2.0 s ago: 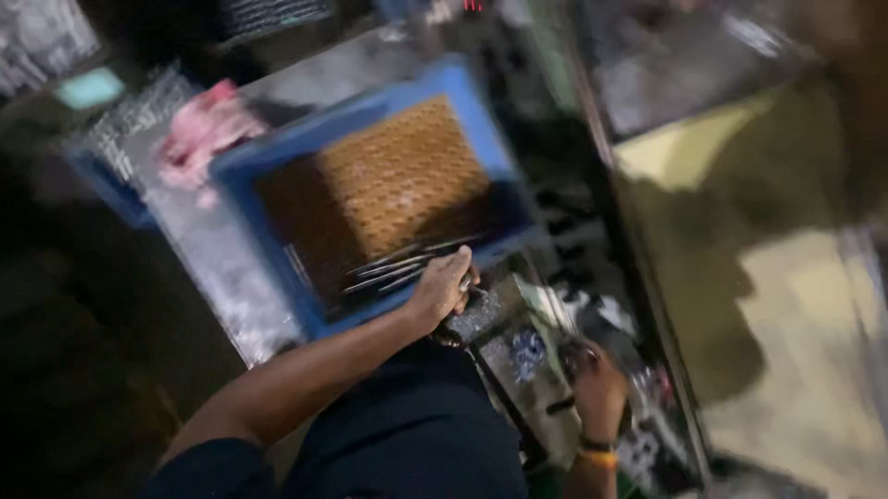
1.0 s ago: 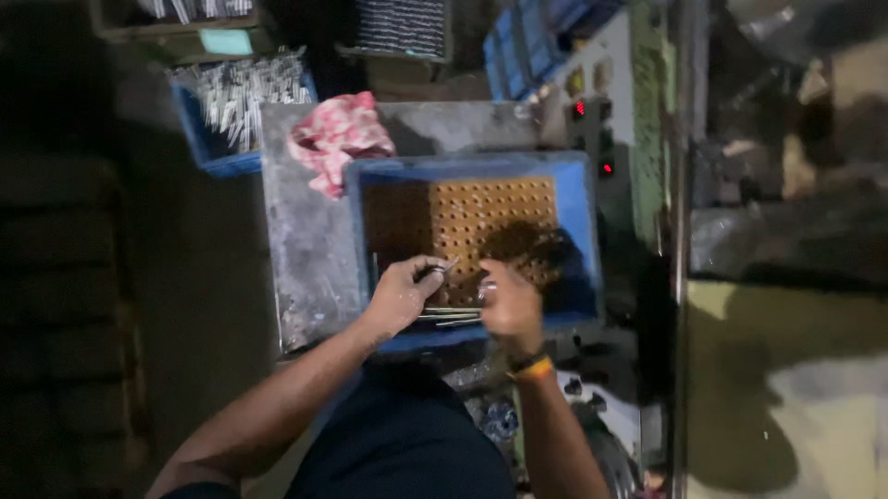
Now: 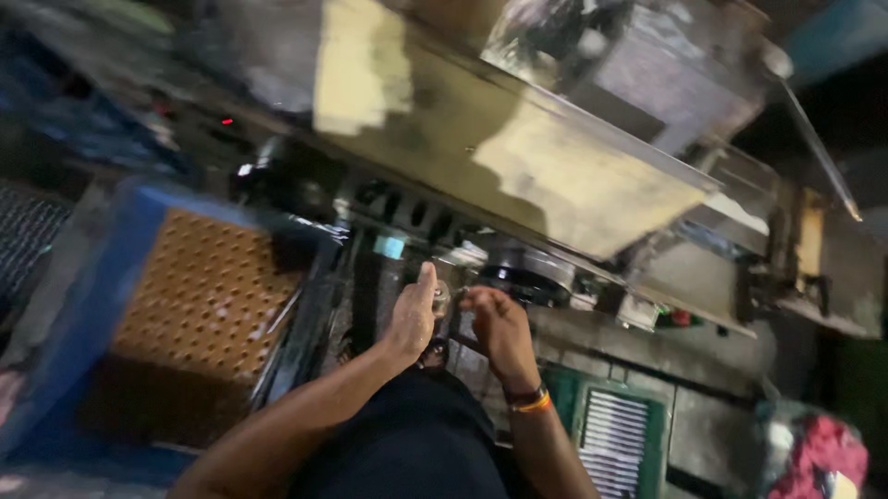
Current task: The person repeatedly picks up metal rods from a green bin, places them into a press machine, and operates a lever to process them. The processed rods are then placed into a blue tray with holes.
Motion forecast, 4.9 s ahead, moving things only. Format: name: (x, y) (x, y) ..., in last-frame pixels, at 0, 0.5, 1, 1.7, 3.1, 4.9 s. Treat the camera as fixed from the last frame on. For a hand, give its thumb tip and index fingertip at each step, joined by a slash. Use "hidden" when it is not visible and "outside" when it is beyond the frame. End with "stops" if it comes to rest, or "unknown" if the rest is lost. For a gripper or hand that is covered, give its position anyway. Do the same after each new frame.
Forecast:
long steel lever: (819, 150) (819, 150) (819, 150) (819, 150) (784, 169) (789, 192)
metal drive clamp: (438, 295) (557, 295) hidden hidden hidden hidden
steel rod: (438, 319) (541, 333) hidden hidden (555, 16) hidden
small hex key: (465, 295) (587, 303) hidden hidden hidden hidden
left hand: (425, 265)/(430, 308) (555, 274)/(559, 301) (630, 364)/(591, 352) (739, 26)/(684, 76) outside outside
right hand: (479, 301)/(467, 302) (607, 307)/(587, 316) (625, 336)/(624, 350) (708, 290)/(695, 306) (793, 211)/(818, 206) (657, 343)/(668, 333)

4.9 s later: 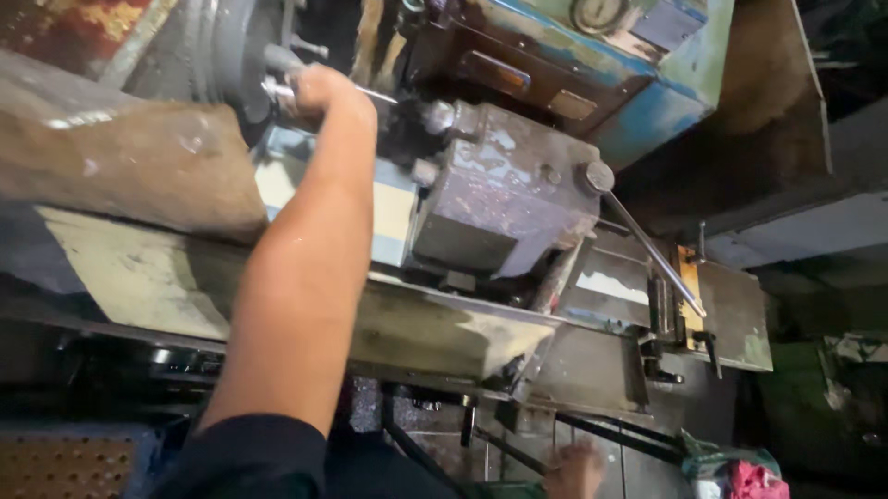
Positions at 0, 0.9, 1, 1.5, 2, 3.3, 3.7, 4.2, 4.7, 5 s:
metal drive clamp: (275, 90) (589, 477) (574, 495) outside outside outside (586, 492) (558, 441) (385, 403) (280, 486)
steel rod: (347, 91) (581, 497) outside outside outside hidden hidden outside hidden hidden
left hand: (308, 88)/(307, 101) (611, 484)/(600, 496) outside outside outside outside outside (565, 412)/(562, 435) (383, 369)/(386, 392) (249, 470)/(284, 477)
right hand: (566, 438)/(577, 421) outside outside outside outside outside outside outside outside (469, 453)/(477, 438)

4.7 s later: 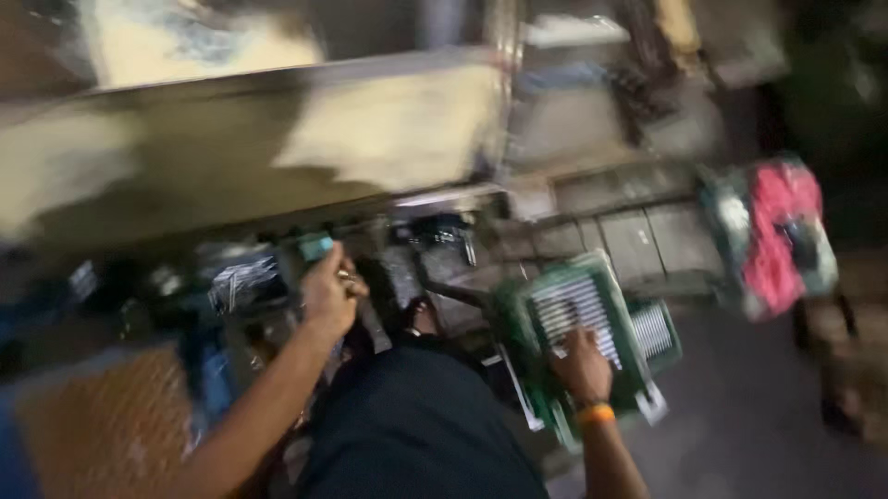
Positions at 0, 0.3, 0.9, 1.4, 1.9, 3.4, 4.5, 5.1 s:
metal drive clamp: (346, 276) (270, 362) outside (162, 443) (191, 408) hidden hidden hidden
steel rod: hidden hidden hidden (185, 436) (218, 441) hidden hidden outside
small hex key: hidden (449, 282) hidden hidden (173, 401) hidden hidden hidden
left hand: (332, 246)/(344, 266) (228, 360)/(266, 359) outside (137, 463)/(161, 443) (155, 416)/(182, 408) (166, 341)/(166, 351) (132, 204)/(161, 223) outside
right hand: (550, 350)/(569, 339) (439, 297)/(445, 282) (188, 422)/(191, 412) (189, 446)/(167, 459) (180, 383)/(183, 400) (530, 272)/(536, 273) (545, 246)/(541, 259) (592, 108)/(585, 80)

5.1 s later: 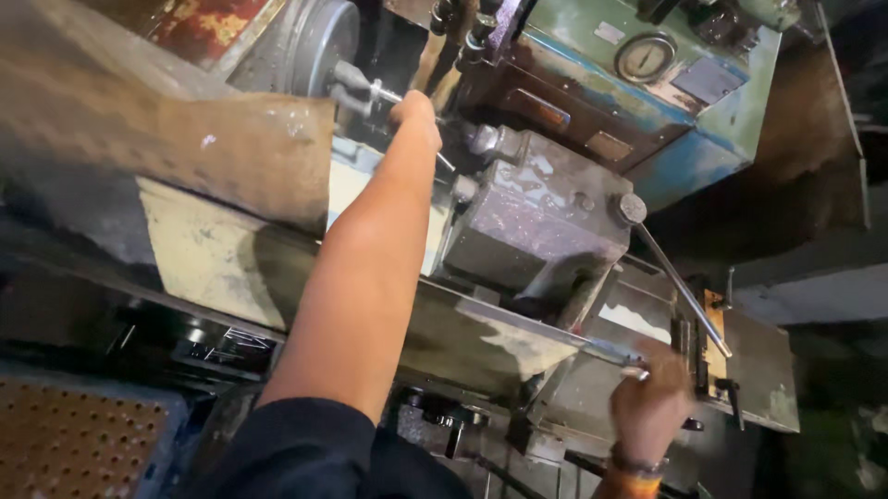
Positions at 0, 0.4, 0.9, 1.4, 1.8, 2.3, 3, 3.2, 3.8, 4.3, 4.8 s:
long steel lever: (683, 287) (669, 278) (662, 279) (664, 274) (678, 299) stops
metal drive clamp: (376, 90) (387, 98) (381, 118) (370, 110) (361, 133) (349, 68) (512, 435) outside outside outside outside
steel rod: (405, 101) (429, 119) (422, 139) (412, 124) (405, 135) (398, 97) (510, 462) outside outside outside outside
steel rod: (440, 157) (441, 142) (432, 127) (424, 113) (414, 117) hidden hidden hidden hidden hidden hidden
left hand: (416, 104)/(418, 115) (415, 111)/(415, 119) (399, 107)/(401, 109) (394, 93)/(397, 96) (396, 97)/(398, 107) (404, 81)/(407, 92) outside outside outside outside outside
right hand: (642, 372)/(644, 348) (675, 328)/(692, 319) (678, 321)/(695, 321) (676, 329)/(705, 320) (659, 390)/(696, 369) (502, 473)/(513, 464) outside outside outside outside outside

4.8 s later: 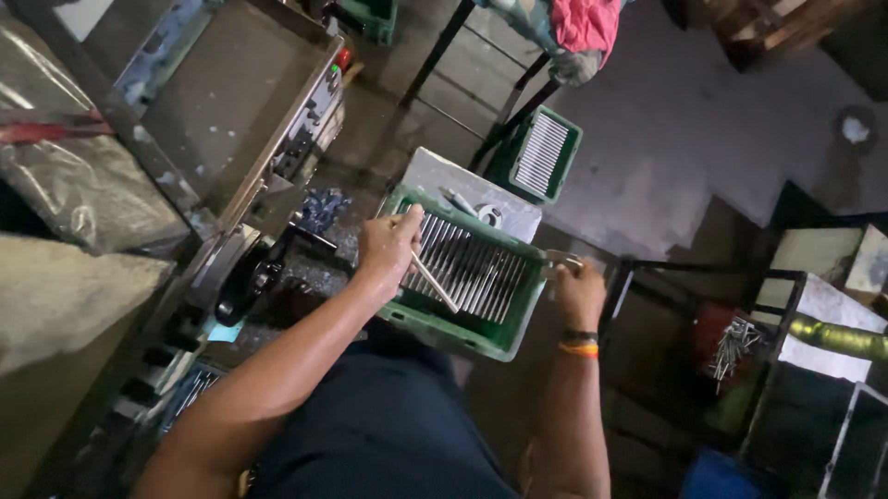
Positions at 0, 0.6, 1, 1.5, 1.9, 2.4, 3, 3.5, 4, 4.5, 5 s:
metal drive clamp: (398, 222) (398, 225) (397, 228) (397, 230) (206, 321) outside outside outside outside outside hidden
flat metal snap gauge: (563, 261) (547, 281) (547, 281) (547, 281) (547, 281) hidden hidden hidden hidden hidden hidden
small hex key: hidden hidden hidden hidden hidden (255, 349) outside outside outside outside hidden
left hand: (422, 210)/(418, 243) (468, 257)/(441, 271) (468, 233)/(448, 251) (372, 192)/(382, 212) (168, 297)/(195, 317) outside outside outside outside outside outside
right hand: (561, 265)/(568, 262) (470, 262)/(456, 267) (476, 253)/(459, 269) (459, 271)/(457, 264) (483, 256)/(481, 244) (256, 360)/(252, 342) outside outside outside outside outside

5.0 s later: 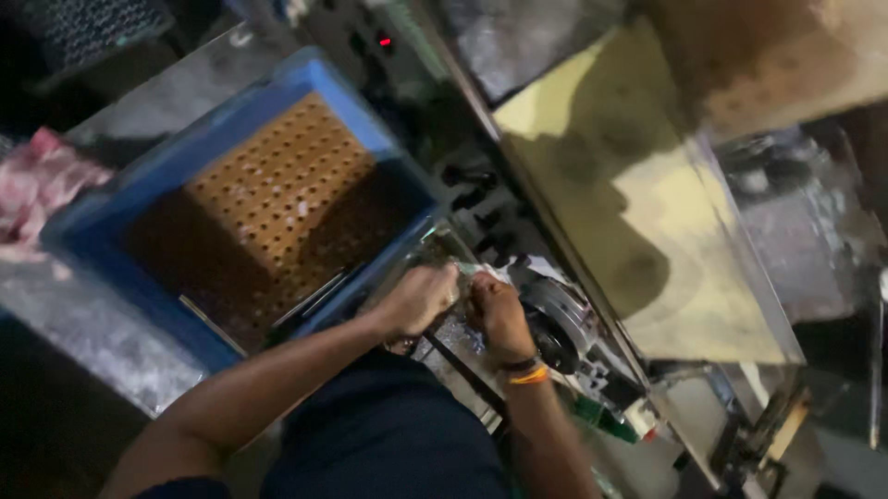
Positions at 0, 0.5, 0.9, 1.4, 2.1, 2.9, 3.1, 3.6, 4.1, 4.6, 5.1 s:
long steel lever: (869, 354) (869, 354) (869, 354) (869, 354) (869, 354) (830, 353) (812, 352) (824, 347) (837, 341) (858, 351) (858, 351)
metal drive clamp: hidden hidden hidden hidden hidden hidden hidden (710, 52) (720, 37) (730, 35) (730, 35)
metal drive clamp: hidden hidden hidden hidden outside (671, 49) (660, 63) (649, 61) (648, 46) (632, 49) (772, 22)
steel rod: hidden hidden hidden hidden outside (688, 90) (669, 109) (675, 95) (675, 80) (717, 80) (773, 81)
steel rod: (385, 273) (381, 238) (377, 211) (387, 207) (875, 218) (686, 117) (688, 109) (693, 88) (696, 73) (697, 67) hidden
left hand: (448, 273)/(438, 305) (506, 332)/(480, 324) (391, 205)/(376, 203) (392, 196)/(376, 201) outside/(874, 177) (666, 70)/(670, 72) (682, 66)/(676, 68) (683, 53)/(676, 52) (679, 39)/(682, 44) (653, 47)/(651, 67) (787, 47)/(773, 65)
right hand: (476, 280)/(466, 295) (537, 321)/(527, 333) (582, 415)/(581, 422) (592, 416)/(592, 415) (752, 442)/(727, 411) (805, 396)/(832, 398) (788, 396)/(803, 407) (800, 394)/(810, 401) (797, 398)/(836, 411) (710, 427)/(747, 412) (565, 419)/(575, 416)

